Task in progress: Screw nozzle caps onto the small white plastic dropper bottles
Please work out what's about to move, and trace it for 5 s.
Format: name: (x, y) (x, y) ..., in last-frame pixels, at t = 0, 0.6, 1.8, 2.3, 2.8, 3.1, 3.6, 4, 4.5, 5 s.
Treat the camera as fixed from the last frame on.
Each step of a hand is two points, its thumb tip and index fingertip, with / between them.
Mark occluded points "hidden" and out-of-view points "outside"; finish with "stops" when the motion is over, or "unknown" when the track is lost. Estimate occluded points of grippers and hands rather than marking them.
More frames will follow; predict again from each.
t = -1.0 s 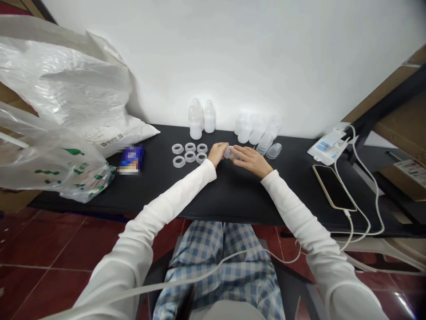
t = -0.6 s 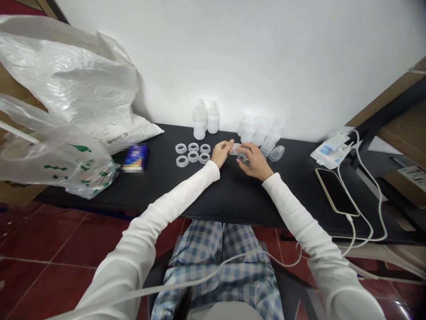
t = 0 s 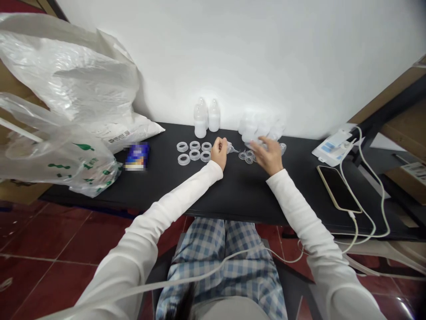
white plastic dropper bottle: (200, 125) (200, 125) (200, 125) (200, 125) (200, 125) (200, 125) (200, 125) (200, 122) (238, 149) (237, 151)
translucent screw collar ring: (226, 147) (226, 143) (228, 149) (226, 154) hidden hidden hidden (212, 150) stops
clear dropper nozzle: (232, 148) (232, 143) (265, 148) (275, 159) stops
clear plastic cover cap: (260, 144) (282, 145) stops
left hand: (227, 136)/(223, 149) (223, 135)/(225, 140) (232, 143)/(229, 144) (234, 155)/(226, 151) (224, 153)/(222, 149) (223, 153)/(221, 147) (215, 143)/(213, 138) (207, 126)/(196, 123) (234, 151)/(236, 141) (239, 157)/(233, 143)
right hand: (254, 147)/(251, 141) (276, 143)/(288, 135) (256, 149)/(255, 143) (272, 160)/(276, 158) (273, 148)/(273, 149) (251, 148)/(249, 149) (244, 153)/(242, 152) (244, 153)/(243, 153) (268, 145)/(256, 141) (268, 142)/(253, 154)

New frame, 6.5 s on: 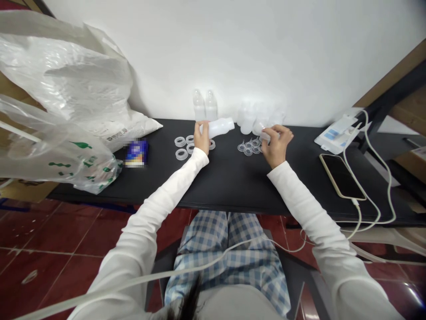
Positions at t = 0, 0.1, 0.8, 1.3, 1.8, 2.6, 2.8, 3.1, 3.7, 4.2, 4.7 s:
white plastic dropper bottle: (218, 127) (220, 123) (234, 119) (242, 120) stops
translucent screw collar ring: (258, 129) (261, 124) (285, 127) (294, 126) (271, 132) (233, 137) (230, 136) (229, 137) (229, 138) (222, 137) (223, 138)
clear dropper nozzle: hidden hidden hidden hidden hidden (237, 137) (235, 136) (233, 137) (234, 138) (227, 137) (228, 138)
clear plastic cover cap: (266, 134) (270, 130) (290, 129) (299, 127) (276, 131) (242, 138) (239, 136) (237, 136) (238, 137) (294, 125) (286, 125)
left hand: (205, 121)/(211, 121) (206, 120)/(212, 121) (236, 129)/(229, 121) (241, 133)/(237, 121) (237, 131)/(239, 124) (232, 134)/(225, 140) (230, 131)/(223, 137) (230, 130)/(225, 138) (232, 126)/(225, 140) (221, 127)/(218, 136) (223, 126)/(219, 137)
right hand: (263, 135)/(260, 129) (264, 132)/(269, 123) (282, 126)/(291, 123) (293, 126)/(299, 121) (267, 131)/(275, 124) (234, 138)/(242, 139) (235, 142)/(234, 136) (237, 145)/(231, 140) (238, 142)/(233, 138) (284, 120)/(292, 111) (278, 127)/(293, 121)

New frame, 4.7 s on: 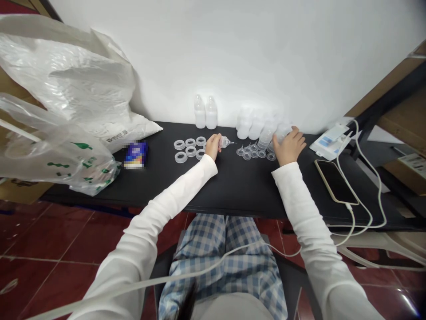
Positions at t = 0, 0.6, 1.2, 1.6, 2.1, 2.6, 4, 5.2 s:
translucent screw collar ring: (222, 142) (238, 143) (235, 145) (222, 141) (224, 152) (221, 153) hidden hidden
clear dropper nozzle: (228, 142) (242, 145) (240, 146) (263, 141) (264, 147) (264, 161) hidden hidden
left hand: (223, 130)/(218, 141) (240, 143)/(235, 144) (241, 141)/(234, 144) (230, 144)/(221, 138) (228, 156)/(222, 153) (223, 155)/(226, 146) (216, 149)/(219, 144) (215, 145)/(215, 135)
right hand: (275, 133)/(289, 128) (239, 150)/(240, 144) (239, 149)/(238, 152) (257, 143)/(258, 134) (260, 150)/(264, 148) (257, 160)/(263, 157) (246, 153)/(246, 155) (211, 108)/(213, 98)

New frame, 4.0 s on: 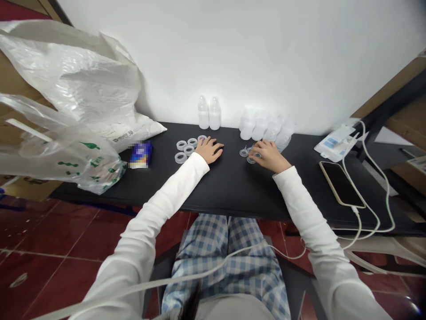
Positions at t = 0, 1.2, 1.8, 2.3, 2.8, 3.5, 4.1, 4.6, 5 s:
white plastic dropper bottle: (215, 117) (215, 119) (234, 143) (230, 140) (209, 127) (220, 125) (223, 131) (237, 141) (236, 142)
translucent screw collar ring: hidden hidden (250, 140) (244, 141) (223, 129) (226, 112) (230, 120) (254, 141) (253, 143)
clear dropper nozzle: hidden hidden hidden hidden (230, 130) (229, 106) (233, 112) (259, 141) (258, 143)
clear plastic cover cap: (214, 101) (215, 103) (256, 138) (251, 141) (259, 133) (303, 125) (286, 134) hidden hidden
left hand: (219, 150)/(222, 145) (218, 146)/(218, 135) (232, 150)/(228, 137) (218, 125)/(219, 138) (201, 110)/(204, 124) (216, 131)/(219, 128) (223, 142)/(219, 129) (223, 148)/(235, 139) (224, 146)/(236, 137)
right hand: (249, 154)/(249, 155) (214, 109)/(216, 99) (256, 126)/(255, 138) (244, 137)/(246, 140) (257, 139)/(252, 138) (295, 123)/(312, 113) (279, 135)/(287, 126) (262, 135)/(255, 142) (255, 136)/(254, 143)

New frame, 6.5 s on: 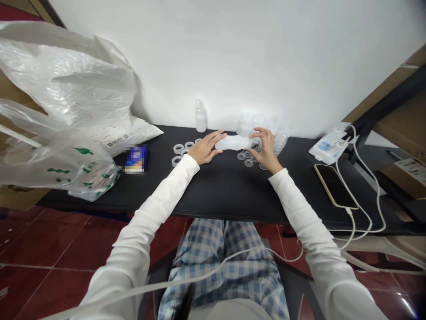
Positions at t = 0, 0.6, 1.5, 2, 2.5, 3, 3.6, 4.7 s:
white plastic dropper bottle: (231, 142) (223, 134) (245, 138) stops
translucent screw collar ring: (248, 142) (264, 139) (268, 140) (238, 144) (235, 147) (222, 146) (196, 149) hidden
clear dropper nozzle: (254, 142) (269, 137) (272, 139) (242, 145) (239, 147) (237, 150) (241, 161) hidden
left hand: (221, 151)/(226, 135) (226, 139)/(216, 132) (240, 148)/(237, 138) (237, 143)/(238, 139) (237, 142)/(233, 146) (224, 133)/(219, 145) (199, 151)/(199, 148) (205, 130)/(192, 119)
right hand: (247, 146)/(247, 139) (259, 137)/(267, 122) (260, 135)/(267, 130) (240, 147)/(242, 143) (237, 151)/(239, 146) (239, 153)/(236, 151) (242, 162)/(239, 163) (243, 164)/(242, 163)

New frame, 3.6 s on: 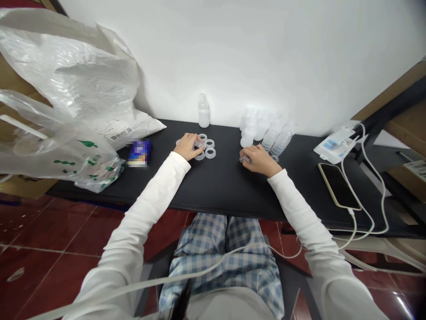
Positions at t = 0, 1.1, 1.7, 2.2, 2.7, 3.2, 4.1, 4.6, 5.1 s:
white plastic dropper bottle: (204, 114) (203, 113) (231, 143) (233, 150) (216, 133) stops
clear plastic cover cap: (202, 98) (202, 98) (252, 145) (254, 153) (265, 141) (295, 132) (287, 135) (284, 135) hidden
left hand: (201, 147)/(201, 143) (208, 125)/(195, 114) (223, 146)/(226, 132) (228, 140)/(228, 143) (202, 118)/(207, 130) stops
right hand: (244, 159)/(241, 160) (245, 161)/(245, 160) (258, 139)/(255, 130) (255, 144)/(251, 148) (256, 142)/(259, 134) (286, 129)/(295, 120) (275, 145)/(271, 138) (278, 133)/(279, 123) (255, 144)/(250, 135)

